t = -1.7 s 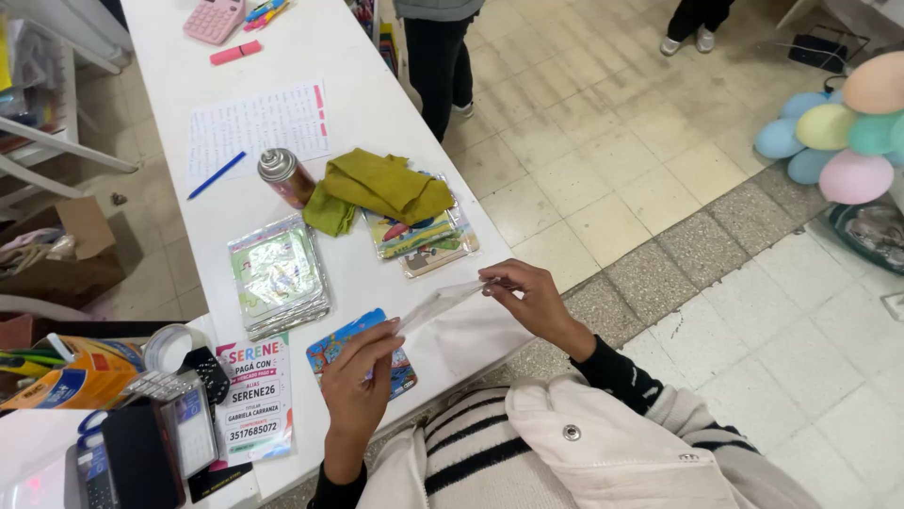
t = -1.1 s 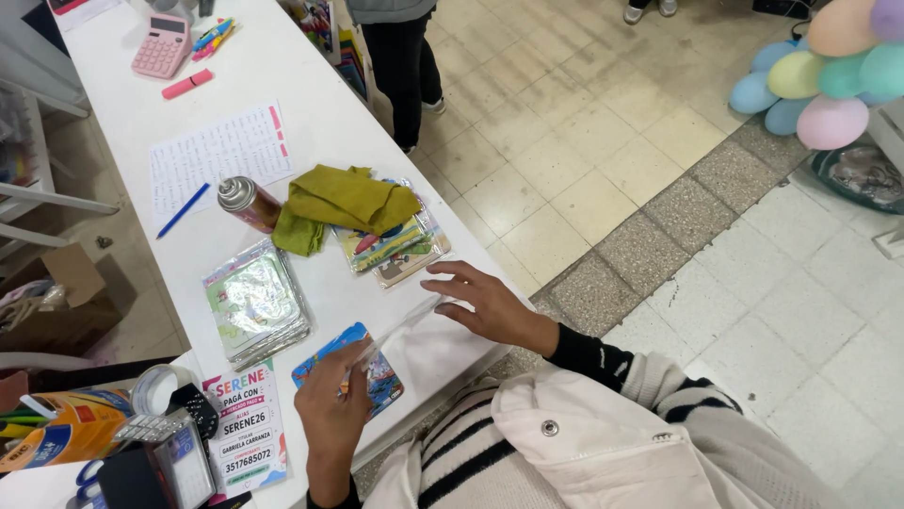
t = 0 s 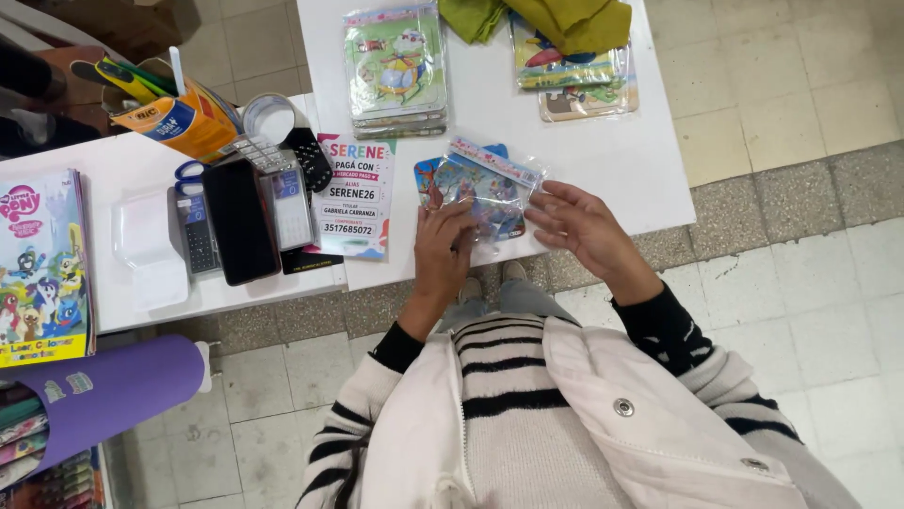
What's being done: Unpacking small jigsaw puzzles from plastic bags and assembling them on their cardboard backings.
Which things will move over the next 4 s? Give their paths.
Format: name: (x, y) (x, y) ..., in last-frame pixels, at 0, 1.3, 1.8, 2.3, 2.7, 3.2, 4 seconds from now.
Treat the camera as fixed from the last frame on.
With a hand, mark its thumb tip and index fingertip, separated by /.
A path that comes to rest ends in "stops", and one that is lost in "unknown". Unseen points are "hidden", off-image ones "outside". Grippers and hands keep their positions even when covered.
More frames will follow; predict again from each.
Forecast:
blue unicorn jigsaw puzzle: (469, 192) (469, 192) (469, 192) (484, 229) (625, 203) (664, 197) (549, 239)
clear plastic bag with pink header: (483, 191) (486, 188) (480, 200) (496, 191) (518, 197) (511, 196) (478, 189)
left hand: (471, 231)/(473, 222) (459, 209)/(462, 200) (458, 219)/(460, 205) (463, 213)/(463, 196) (495, 214)/(498, 208) (531, 254)/(524, 206) (500, 234)/(500, 219)
right hand: (551, 207)/(542, 189) (528, 221)/(527, 206) (527, 222)/(520, 211) (504, 240)/(502, 218) (653, 226)/(653, 214) (700, 229)/(704, 217) (598, 251)/(594, 237)

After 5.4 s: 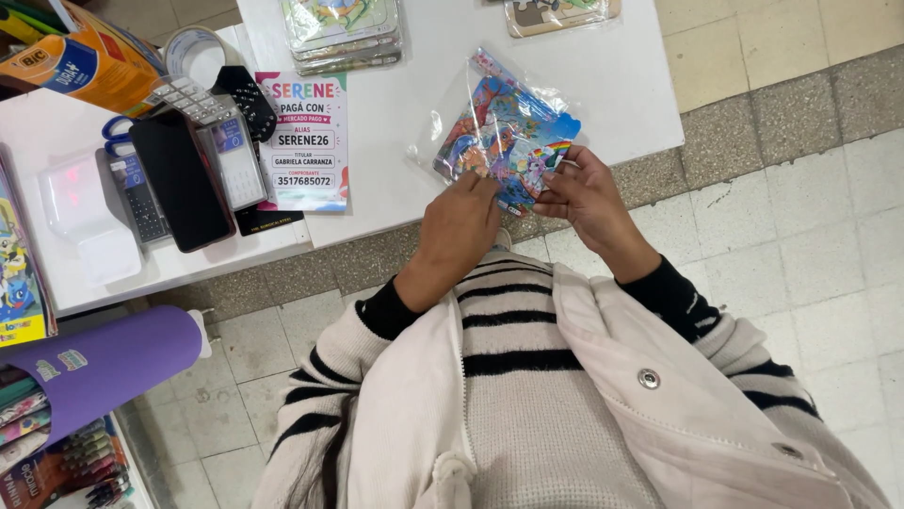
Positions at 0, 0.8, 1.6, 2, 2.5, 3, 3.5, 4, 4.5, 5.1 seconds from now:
blue unicorn jigsaw puzzle: (507, 147) (491, 179) (488, 154) (458, 161) (456, 175) (458, 170) (455, 164) (451, 164) (453, 150) (448, 148)
clear plastic bag with pink header: (489, 130) (480, 165) (478, 146) (453, 156) (452, 166) (454, 164) (451, 155) (450, 158) (454, 143) (449, 141)
left hand: (494, 204)/(495, 193) (445, 98)/(449, 99) (448, 112)/(397, 66) (474, 223)/(489, 169) (479, 235)/(494, 186) (474, 236)/(493, 195) (445, 221)/(478, 194) (494, 217)/(482, 140) (485, 208)/(445, 112) (479, 201)/(442, 113)
right hand: (550, 174)/(551, 154) (543, 190)/(534, 172) (543, 151)/(533, 160) (512, 187)/(507, 191) (522, 164)/(515, 109) (516, 152)/(509, 121) (520, 177)/(520, 145) (523, 183)/(513, 149) (528, 172)/(524, 141) (517, 168)/(513, 149)

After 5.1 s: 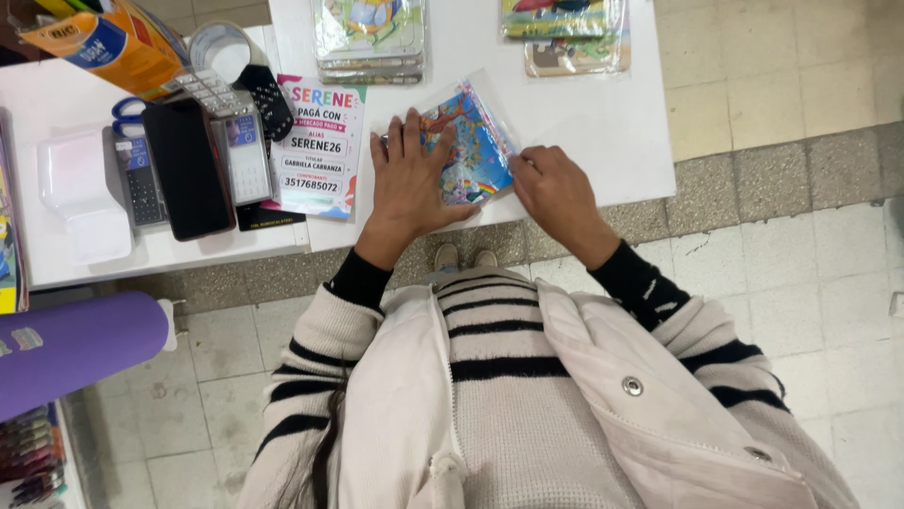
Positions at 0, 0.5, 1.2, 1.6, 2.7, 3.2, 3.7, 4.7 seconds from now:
blue unicorn jigsaw puzzle: (452, 153) (450, 154) (430, 150) (425, 147) (422, 144) (430, 167) (434, 170) (462, 195)
clear plastic bag with pink header: (453, 147) (452, 147) (436, 146) (430, 143) (426, 140) (433, 160) (435, 162) (461, 187)
left hand: (476, 208)/(449, 121) (472, 209)/(442, 127) (447, 201)/(456, 171) (446, 206)/(454, 191) (425, 197)/(432, 181) (412, 168)/(380, 121) (398, 171)/(399, 167) (428, 197)/(429, 178)
right hand: (515, 179)/(513, 161) (514, 172)/(515, 164) (511, 182)/(507, 171) (492, 193)/(483, 184) (496, 188)/(479, 173) (491, 189)/(511, 133) (506, 167)/(519, 122) (509, 117)/(513, 91)

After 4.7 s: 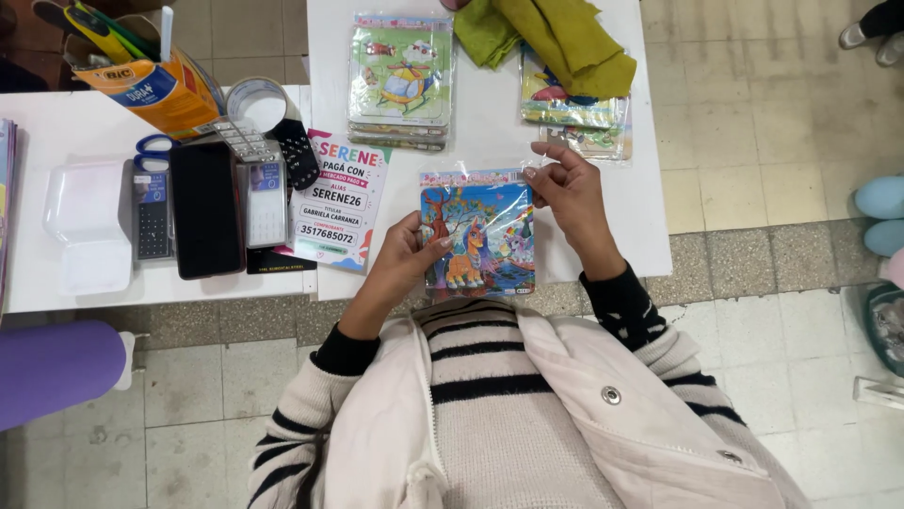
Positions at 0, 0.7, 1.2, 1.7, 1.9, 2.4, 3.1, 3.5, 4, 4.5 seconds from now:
blue unicorn jigsaw puzzle: (479, 240) (482, 254) (485, 247) (468, 218) (472, 206) (476, 238) (482, 250) (485, 251) (481, 255) (480, 265)
clear plastic bag with pink header: (479, 233) (480, 246) (482, 239) (462, 211) (465, 199) (469, 235) (477, 249) (479, 250) (477, 252) (476, 264)
left hand: (449, 240)/(449, 223) (435, 215)/(443, 212) (446, 220)/(446, 224) (419, 186)/(423, 181) (420, 189)/(417, 180) (447, 199)/(445, 186) (431, 212)/(429, 185) (428, 223)/(433, 200) (437, 214)/(429, 200) (437, 220)/(431, 207)
right hand: (526, 175)/(529, 154) (509, 192)/(514, 181) (503, 177)/(494, 186) (497, 180)/(489, 172) (502, 172)/(499, 148) (498, 196)/(483, 179) (509, 203)/(502, 200) (511, 205)/(501, 200) (497, 211)/(487, 193) (485, 207)/(484, 210)

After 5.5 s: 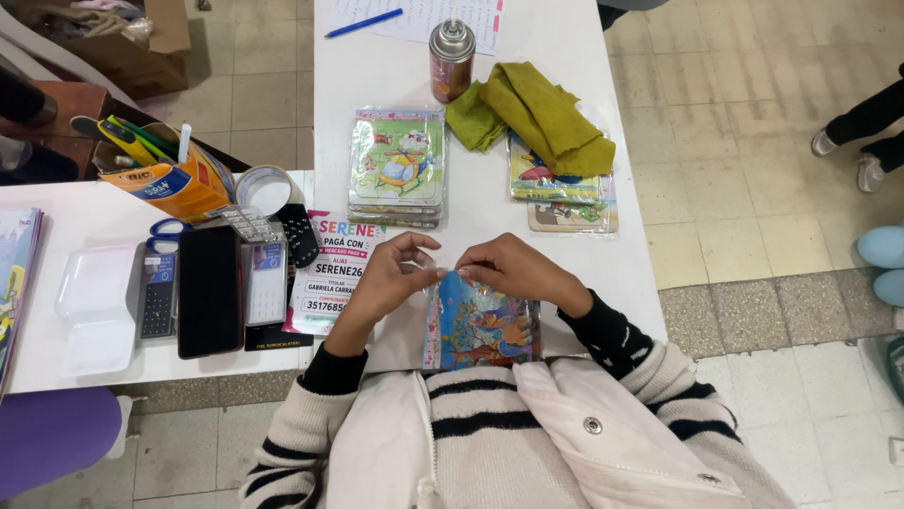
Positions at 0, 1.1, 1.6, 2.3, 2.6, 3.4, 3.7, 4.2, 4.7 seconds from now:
blue unicorn jigsaw puzzle: (484, 320) (476, 295) (473, 304) (465, 319) (463, 312) (465, 314) (464, 316) (464, 329) (466, 324)
clear plastic bag with pink header: (480, 318) (473, 288) (470, 297) (464, 313) (462, 306) (464, 306) (464, 309) (464, 322) (465, 318)
left hand: (441, 278)/(438, 250) (428, 259)/(442, 262) (430, 263)/(444, 267) (431, 274)/(444, 279) (431, 267)/(438, 273) (437, 267)/(446, 270) (434, 270)/(443, 274) (436, 281)/(444, 284) (439, 277)/(449, 279)
right hand: (462, 274)/(457, 270) (511, 227)/(506, 219) (513, 247)/(507, 212) (517, 272)/(504, 234) (508, 264)/(498, 237) (511, 269)/(499, 242) (509, 270)/(499, 249) (512, 285)/(500, 266) (512, 285)/(499, 261)

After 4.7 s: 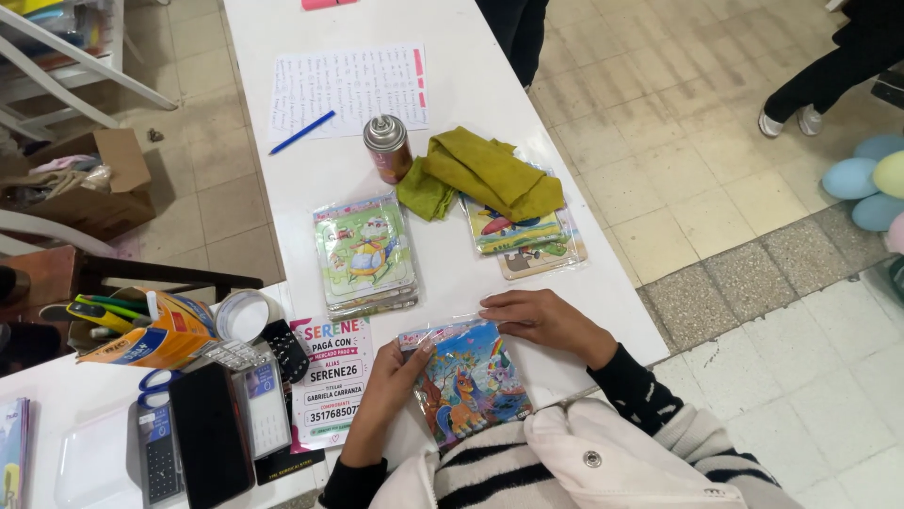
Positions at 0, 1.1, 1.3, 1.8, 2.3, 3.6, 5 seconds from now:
left hand: (431, 346)/(442, 344) (430, 353)/(436, 349) (431, 352)/(437, 346) (428, 350)/(432, 344) (407, 336)/(381, 304) (436, 327)/(427, 293) (427, 328)/(418, 297)
right hand: (500, 336)/(482, 317) (498, 333)/(490, 321) (499, 330)/(497, 322) (496, 322)/(471, 300) (492, 305)/(474, 266) (451, 321)/(431, 289) (442, 324)/(423, 291)

